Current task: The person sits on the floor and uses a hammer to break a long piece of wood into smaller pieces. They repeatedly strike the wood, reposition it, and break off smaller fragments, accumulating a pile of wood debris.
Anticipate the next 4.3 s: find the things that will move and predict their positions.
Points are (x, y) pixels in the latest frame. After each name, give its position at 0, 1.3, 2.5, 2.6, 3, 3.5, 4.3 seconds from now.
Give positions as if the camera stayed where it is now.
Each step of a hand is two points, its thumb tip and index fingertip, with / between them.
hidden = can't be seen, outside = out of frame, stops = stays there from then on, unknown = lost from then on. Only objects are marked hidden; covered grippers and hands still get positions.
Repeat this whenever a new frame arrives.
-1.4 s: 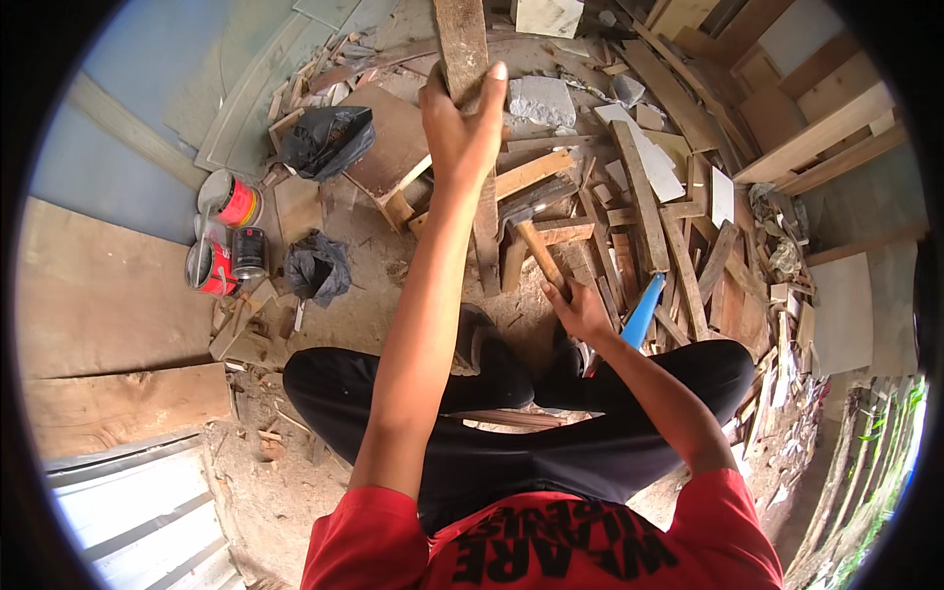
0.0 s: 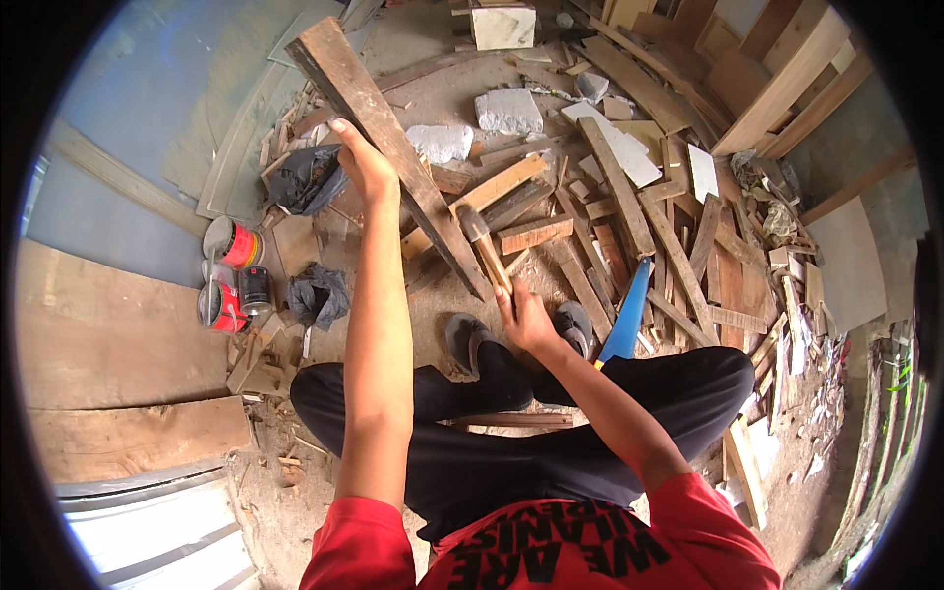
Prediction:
long wooden plank with nailed block: (410, 170) (431, 167) (413, 173) (411, 174) (426, 190) (417, 178) (423, 174)
claw hammer with wooden handle: (487, 254) (604, 233) (493, 282) (496, 285) (519, 280) (508, 283) (499, 283)
left hand: (336, 117)/(368, 109) (358, 85)/(396, 90) (330, 139)/(414, 145) (331, 143)/(415, 149) (384, 155)/(441, 179) (360, 128)/(429, 151) (349, 123)/(426, 140)
right hand: (499, 290)/(510, 293) (557, 280)/(531, 281) (508, 317)/(518, 327) (509, 316)/(520, 328) (540, 308)/(560, 311) (526, 303)/(535, 338) (512, 318)/(527, 331)

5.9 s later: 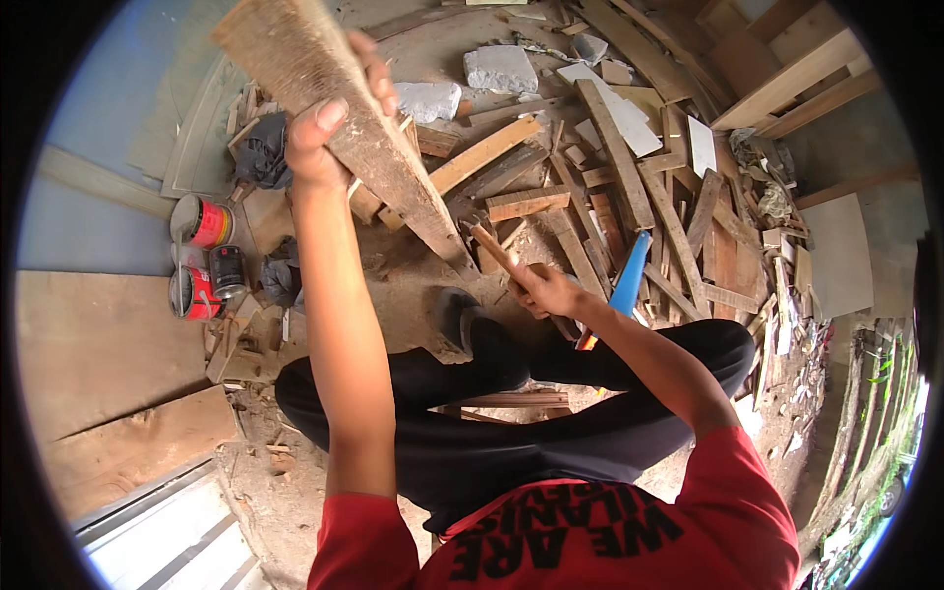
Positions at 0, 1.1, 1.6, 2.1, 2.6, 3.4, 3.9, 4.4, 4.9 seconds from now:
long wooden plank with nailed block: (376, 147) (364, 168) (335, 184) (318, 267) (314, 288) (319, 278) (303, 226) (302, 218) (303, 245)
claw hammer with wooden handle: (496, 251) (467, 263) (514, 286) (493, 273) (508, 280) (509, 275) (473, 271) (478, 265) (460, 260)
left hand: (325, 120)/(371, 45) (290, 55)/(308, 47) (173, 194)/(252, 117) (162, 292)/(195, 268) (181, 360)/(196, 307) (172, 315)/(209, 278) (165, 237)/(190, 208) (175, 218)/(197, 183) (178, 231)/(208, 239)
right hand: (509, 262)/(522, 298) (492, 286)/(501, 272) (505, 308)/(504, 307) (503, 300)/(512, 302) (510, 304)/(521, 300) (505, 298)/(520, 299) (474, 310)/(485, 313) (488, 296)/(502, 288) (453, 299)/(465, 284)

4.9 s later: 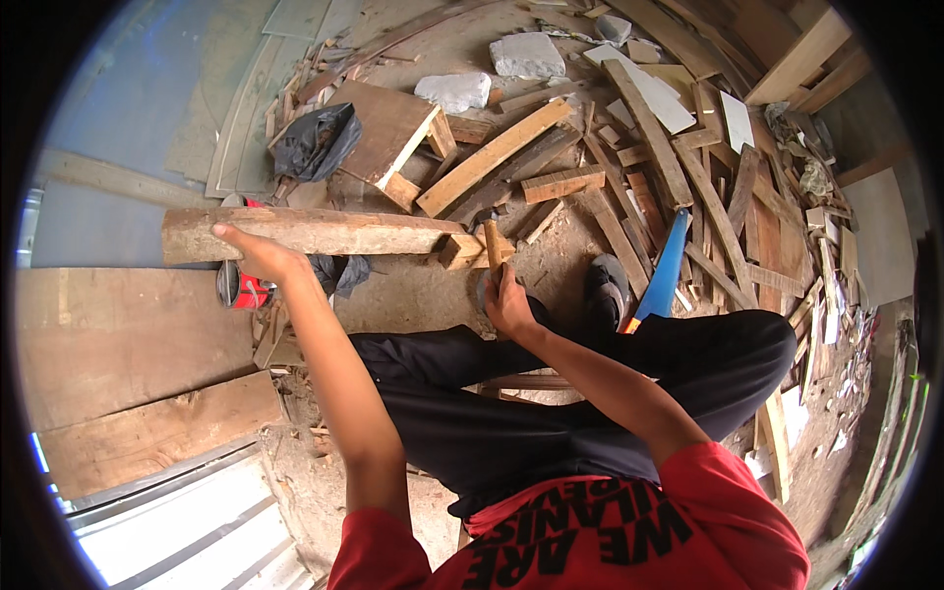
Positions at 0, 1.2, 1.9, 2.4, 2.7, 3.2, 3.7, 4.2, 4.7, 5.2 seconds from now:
long wooden plank with nailed block: (332, 233) (426, 260) (448, 289) stops
claw hammer with wooden handle: (493, 245) (557, 236) (547, 268) (528, 261) (521, 266) (524, 262) (525, 260) (521, 254) (518, 249) (539, 270)
left hand: (214, 226)/(246, 234) (318, 259)/(344, 262) (484, 239)/(478, 246) (477, 253)/(487, 256) (470, 264)/(480, 264) (496, 257)/(492, 240) (553, 269)/(537, 267) (465, 233)/(474, 239) (545, 245)/(534, 246) (566, 274)/(561, 272)
right hand: (486, 284)/(499, 269) (573, 264)/(573, 250) (568, 283)/(561, 275) (558, 280)/(552, 268) (553, 277)/(544, 264) (542, 264)/(528, 254) (529, 243)/(537, 265) (412, 241)/(414, 247) (528, 206)/(533, 229) (581, 228)/(591, 255)

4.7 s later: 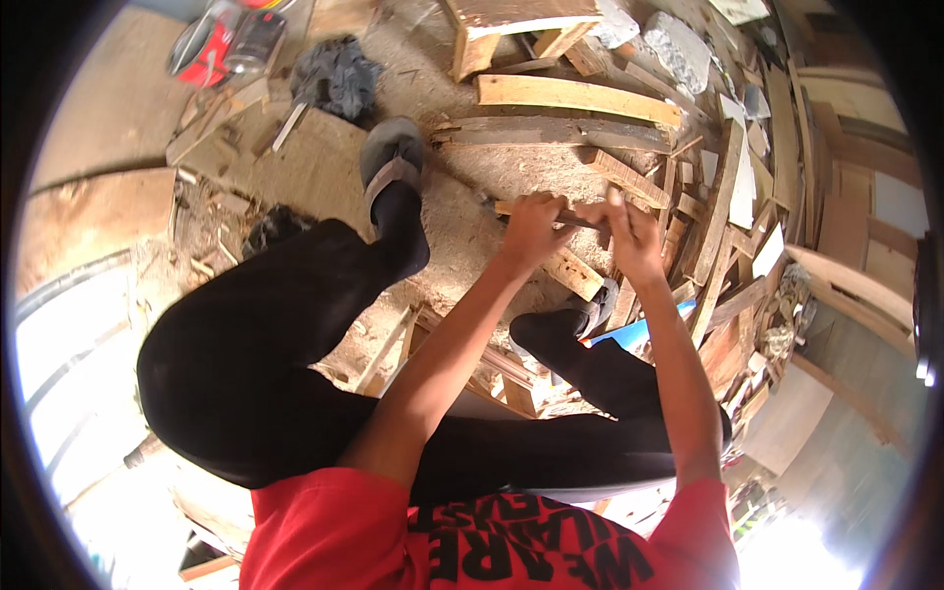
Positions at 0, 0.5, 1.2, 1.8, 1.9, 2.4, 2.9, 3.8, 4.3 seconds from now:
claw hammer with wooden handle: (553, 215) (549, 244) (543, 246) (520, 243) (526, 243) (538, 248) (532, 247) (537, 261) (533, 251)
left hand: (576, 228)/(565, 220) (570, 265)/(566, 260) (573, 266)/(557, 256) (554, 273)/(543, 265) (550, 267)/(539, 259) (562, 275)/(546, 265) (555, 278)/(543, 270) (541, 277)/(530, 269) (550, 266)/(531, 262)
right hand: (612, 196)/(589, 213) (626, 245)/(613, 274) (644, 238)/(594, 254) (590, 222)/(587, 271) (572, 216)/(566, 261) (612, 257)/(604, 292) (584, 240)/(571, 277) (580, 257)/(563, 286) (563, 228)/(556, 263)

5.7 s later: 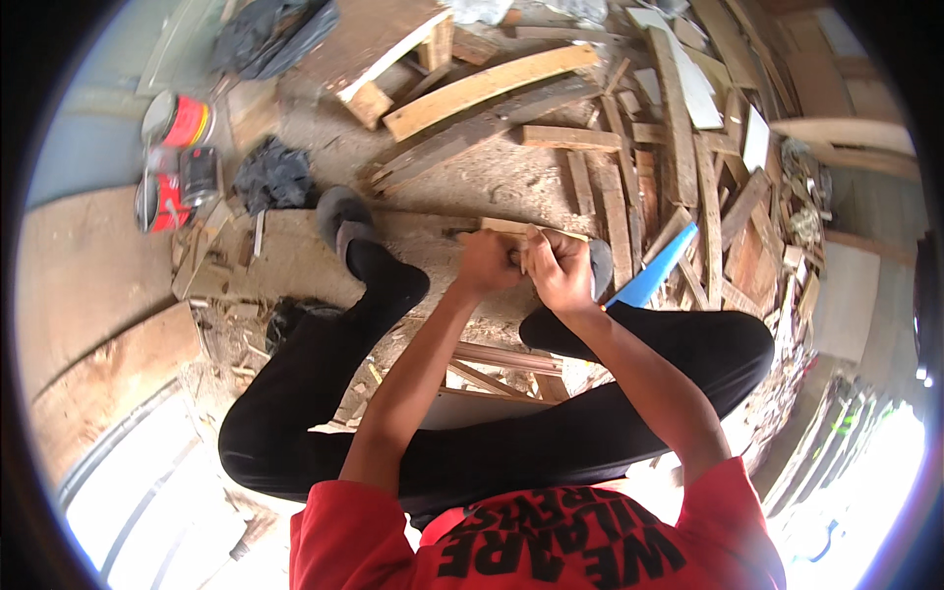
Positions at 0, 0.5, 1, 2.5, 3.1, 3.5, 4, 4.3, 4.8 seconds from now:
claw hammer with wooden handle: (509, 252) (485, 243) (447, 236) (418, 250) (492, 252) (491, 246) (509, 236) (512, 233) (501, 244)
left hand: (528, 257)/(513, 255) (522, 254)/(507, 255) (495, 257)/(488, 259) (438, 214)/(428, 240) (509, 222)/(497, 238) (512, 220)/(488, 218) (437, 248)/(446, 263) (472, 241)/(480, 249) (451, 222)/(447, 236)
right hand: (532, 233)/(528, 265) (483, 213)/(500, 244) (428, 225)/(436, 243) (489, 192)/(502, 174) (512, 281)/(511, 261) (489, 264)/(494, 248) (487, 211)/(501, 219) (542, 197)/(534, 211) (539, 264)/(545, 252)

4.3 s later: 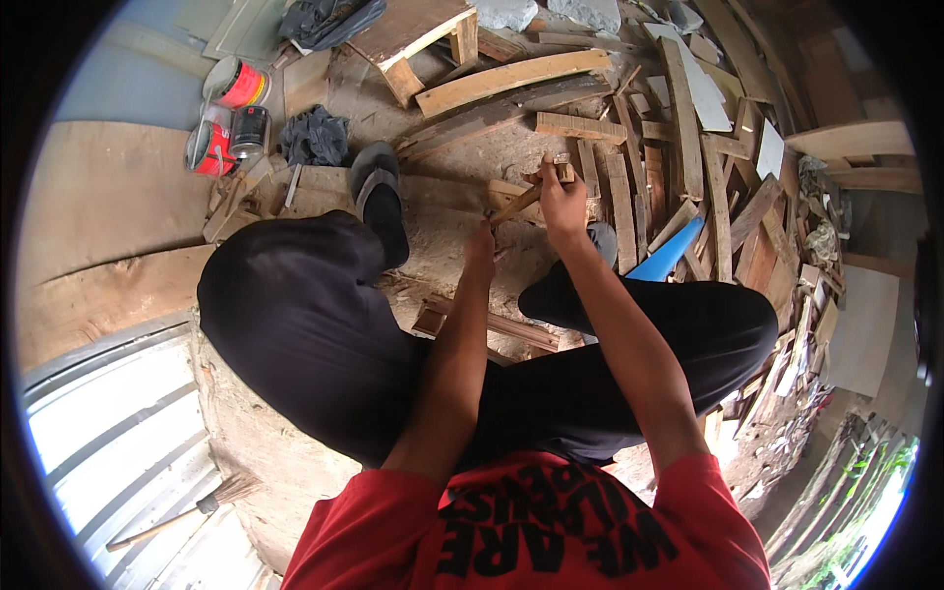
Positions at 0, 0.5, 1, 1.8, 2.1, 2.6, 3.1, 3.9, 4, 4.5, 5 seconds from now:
claw hammer with wooden handle: (519, 204) (506, 209) (489, 187) (481, 193) (439, 162) (433, 140) (462, 151) (454, 147) (459, 151) (467, 171) (479, 173)
left hand: (484, 215)/(492, 227) (466, 193)/(462, 209) (460, 169)/(454, 186) (470, 187)/(465, 201) (463, 181)/(476, 180) (477, 191)/(479, 175) (496, 177)/(487, 177) (481, 164)/(469, 168) (482, 175)/(476, 170) (473, 193)/(452, 170) (412, 176)/(406, 177)
right hand: (542, 158)/(536, 174) (534, 215)/(542, 209) (525, 202)/(523, 191) (494, 141)/(508, 185) (466, 152)/(492, 182) (444, 137)/(469, 159) (438, 137)/(448, 147) (429, 152)/(433, 154) (423, 148)/(434, 154) (469, 200)/(468, 177) (489, 188)/(510, 207)

